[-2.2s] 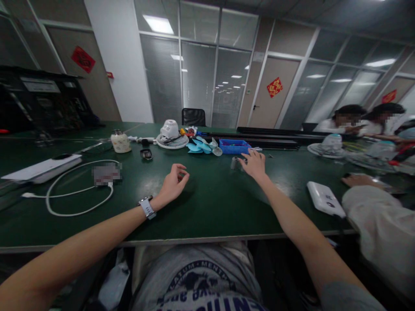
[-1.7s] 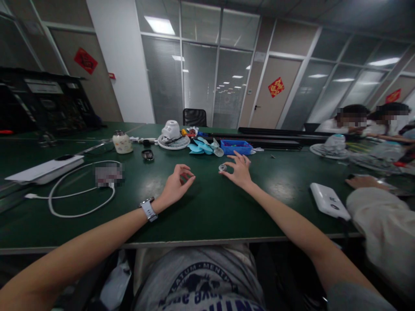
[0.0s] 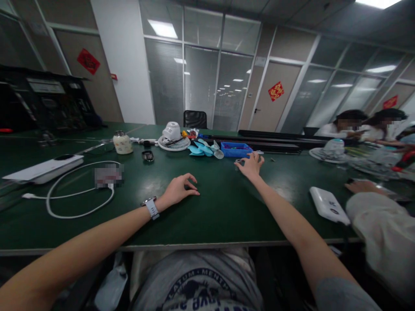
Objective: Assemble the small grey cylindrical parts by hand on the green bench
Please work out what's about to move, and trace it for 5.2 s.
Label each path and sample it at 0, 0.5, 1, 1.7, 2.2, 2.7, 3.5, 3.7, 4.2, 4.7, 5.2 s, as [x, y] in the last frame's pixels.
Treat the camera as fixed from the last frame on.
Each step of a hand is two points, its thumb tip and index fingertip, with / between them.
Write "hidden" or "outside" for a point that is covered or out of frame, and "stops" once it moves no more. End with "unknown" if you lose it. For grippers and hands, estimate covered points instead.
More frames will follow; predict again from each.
small grey metal cylinder: [246, 170] [246, 170] [246, 170] [246, 170] [246, 170] [246, 166] [203, 184] [203, 184] [202, 183] [247, 158] [252, 165]
tiny dark metal insert: [198, 194] [193, 191] [225, 158] [242, 158] [241, 159] hidden hidden hidden [192, 189] stops
left hand: [200, 194]/[197, 183] [189, 171]/[187, 170] [189, 172]/[186, 169] [190, 174]/[187, 170] [189, 174]/[188, 169] [185, 174]/[190, 176] [201, 182]/[202, 178] [203, 180]/[203, 178] [189, 190]/[190, 187] [178, 180]/[180, 185] [179, 181]/[179, 186]
right hand: [237, 160]/[241, 161] [201, 183]/[200, 178] [227, 159]/[226, 159] [243, 158]/[242, 158] [242, 159]/[241, 158] [240, 167]/[245, 159] [198, 190]/[199, 167] [196, 191]/[197, 168] [197, 191]/[199, 169] [240, 158]/[251, 145] [244, 163]/[256, 150]

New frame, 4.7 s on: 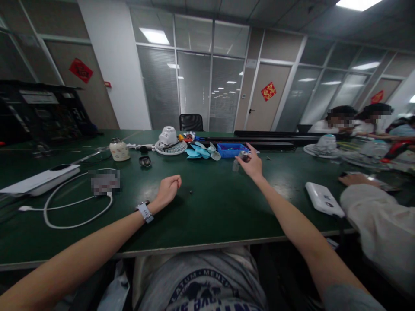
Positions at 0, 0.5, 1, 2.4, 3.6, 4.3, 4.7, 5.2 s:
small grey metal cylinder: [235, 166] [235, 166] [235, 166] [235, 166] [210, 182] [205, 184] [214, 173] [225, 169]
small grey metal cylinder: [243, 158] [248, 165] stops
left hand: [177, 184]/[179, 189] [178, 185]/[178, 190] [178, 186]/[180, 190] [179, 186]/[180, 191] [209, 179]/[206, 170] [175, 170]/[173, 174] [178, 174]/[172, 184] [179, 174]/[173, 185]
right hand: [236, 159]/[246, 145] [241, 164]/[251, 150] [193, 194]/[188, 193] [240, 160]/[244, 158] [202, 188]/[206, 182] [201, 190]/[206, 181] [209, 176]/[212, 174] [212, 174]/[220, 158]

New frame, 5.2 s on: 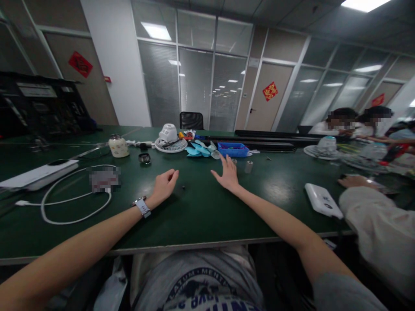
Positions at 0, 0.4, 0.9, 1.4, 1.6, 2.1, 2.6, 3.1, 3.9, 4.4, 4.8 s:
small grey metal cylinder: [224, 167] [235, 163] stops
small grey metal cylinder: [248, 167] [248, 167] [248, 167] hidden hidden hidden [249, 164] [208, 174] [196, 181] [207, 172] [250, 160]
tiny dark metal insert: [184, 187] hidden hidden hidden hidden hidden hidden hidden [189, 172] [185, 189] [185, 189]
left hand: [178, 172]/[172, 182] [178, 172]/[173, 182] [178, 173]/[173, 183] [179, 172]/[172, 183] [179, 173]/[172, 183] [179, 173]/[172, 183] [179, 174]/[173, 184] [189, 175]/[188, 173] [190, 174]/[182, 169] [184, 175]/[180, 171] [180, 175]/[179, 173]
right hand: [212, 173]/[220, 157] [185, 200]/[182, 187] [183, 198]/[180, 186] [227, 165]/[230, 158] [228, 165]/[232, 159] [229, 164]/[231, 159] [245, 163]/[249, 159] [206, 174]/[207, 165] [193, 188]/[195, 170] [204, 174]/[206, 160] [246, 160]/[251, 153]

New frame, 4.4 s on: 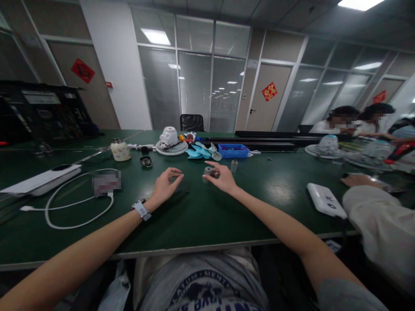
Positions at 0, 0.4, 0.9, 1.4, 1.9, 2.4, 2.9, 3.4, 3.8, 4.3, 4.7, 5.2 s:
small grey metal cylinder: [234, 166] [234, 166] [234, 166] [234, 166] [234, 166] [234, 166] [234, 166] [234, 166] [234, 166] [234, 161] [216, 163] [198, 187]
small grey metal cylinder: [207, 174] [250, 161] [245, 164] stops
tiny dark metal insert: [185, 192] [185, 192] [185, 192] [185, 192] [185, 192] [240, 152] [247, 158] hidden hidden hidden hidden hidden
left hand: [184, 177]/[181, 173] [180, 177]/[180, 175] [181, 179]/[181, 177] [181, 179]/[182, 179] [177, 174]/[178, 173] [181, 178]/[181, 177] [184, 180]/[183, 179] [184, 180]/[183, 179] [184, 183]/[184, 180] [185, 184]/[185, 181] [186, 182]/[185, 179] [199, 180]/[193, 166]
right hand: [205, 176]/[206, 161] [247, 161]/[251, 154] [238, 164]/[244, 156] [234, 163]/[239, 159] [189, 192]/[189, 185] [238, 153]/[239, 153] [247, 157]/[247, 158] [244, 160]/[247, 159] [242, 164]/[247, 157] [236, 160]/[241, 159] [219, 162]/[224, 160] [197, 190]/[200, 182]

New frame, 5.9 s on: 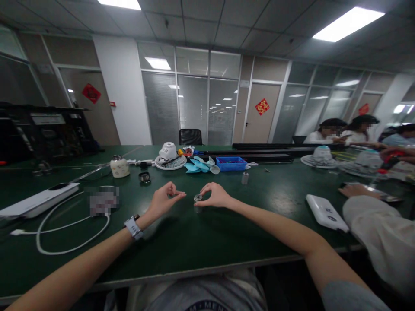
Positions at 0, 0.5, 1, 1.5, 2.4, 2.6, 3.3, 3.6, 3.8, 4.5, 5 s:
small grey metal cylinder: [198, 203] [201, 199] [234, 177] stops
small grey metal cylinder: [245, 179] [245, 179] [245, 179] [245, 179] [245, 179] [245, 179] [245, 179] [245, 179] [244, 178] [193, 207] [194, 209]
tiny dark metal insert: [185, 195] [185, 208] [185, 208] [184, 207] [236, 163] [235, 167] hidden hidden hidden hidden hidden
left hand: [186, 194]/[176, 194] [186, 207]/[176, 207] [185, 207]/[176, 208] [172, 188]/[167, 191] [174, 191]/[169, 194] [174, 191]/[170, 193] [175, 191]/[171, 194] [175, 192]/[171, 194] [175, 192]/[171, 194] [189, 195]/[182, 189] [195, 198]/[188, 191]
right hand: [195, 206]/[200, 200] [200, 195]/[206, 190] [231, 173]/[238, 171] [188, 195]/[188, 191] [236, 161]/[237, 163] [235, 165]/[236, 167] [235, 167]/[238, 167] [242, 172]/[247, 170] [241, 178]/[246, 174] [190, 213]/[190, 205] [190, 214]/[192, 206]

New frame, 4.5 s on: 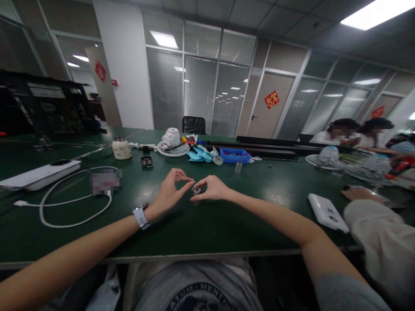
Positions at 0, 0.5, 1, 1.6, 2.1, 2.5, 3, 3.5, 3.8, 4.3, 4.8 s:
small grey metal cylinder: [238, 168] [238, 168] [238, 168] [238, 168] [238, 168] [238, 168] [238, 168] [238, 168] [238, 169] [218, 182] [207, 190]
small grey metal cylinder: [196, 195] [197, 197] [199, 193] [251, 173] stops
tiny dark metal insert: hidden hidden [184, 197] [184, 198] [183, 197] [187, 195] [258, 165] hidden hidden hidden hidden
left hand: [192, 183]/[185, 176] [199, 186]/[192, 178] [184, 199]/[179, 192] [185, 199]/[179, 193] [180, 185]/[175, 183] [179, 184]/[174, 183] [180, 185]/[174, 184] [179, 186]/[174, 184] [176, 185]/[174, 183] [176, 188]/[176, 195] [207, 184]/[206, 177]
right hand: [192, 201]/[193, 193] [193, 201]/[194, 194] [198, 196]/[199, 186] [249, 173]/[253, 170] [205, 195]/[203, 189] [190, 193]/[189, 190] [257, 165]/[259, 165] [250, 165]/[254, 163] [236, 164]/[244, 162] [220, 181]/[222, 176] [206, 193]/[205, 186]

